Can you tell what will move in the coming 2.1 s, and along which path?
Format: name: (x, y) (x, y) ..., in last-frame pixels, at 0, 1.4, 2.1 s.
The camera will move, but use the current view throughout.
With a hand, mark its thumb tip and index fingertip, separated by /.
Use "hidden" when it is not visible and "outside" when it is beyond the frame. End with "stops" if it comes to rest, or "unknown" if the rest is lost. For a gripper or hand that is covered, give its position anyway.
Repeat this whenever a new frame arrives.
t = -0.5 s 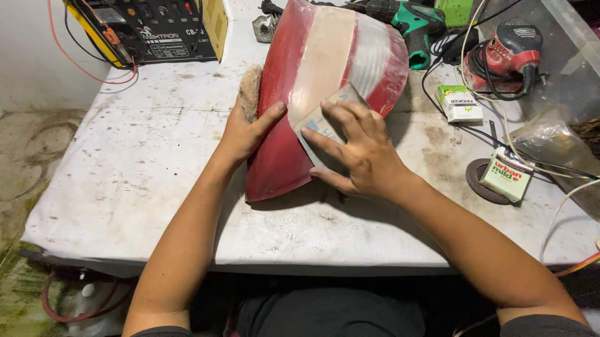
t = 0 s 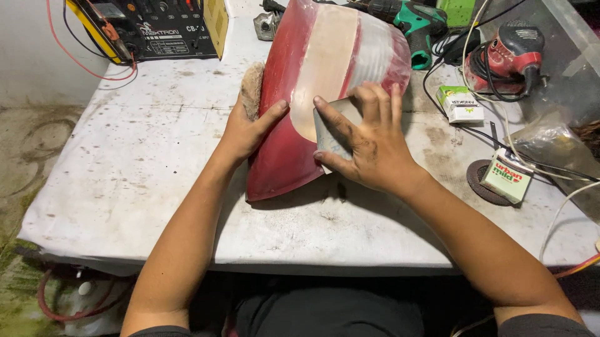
grey sandpaper sheet: (337, 129) (340, 121) (350, 110)
right hand: (316, 155)/(318, 99) (320, 143)/(322, 89) (327, 133)/(327, 84)

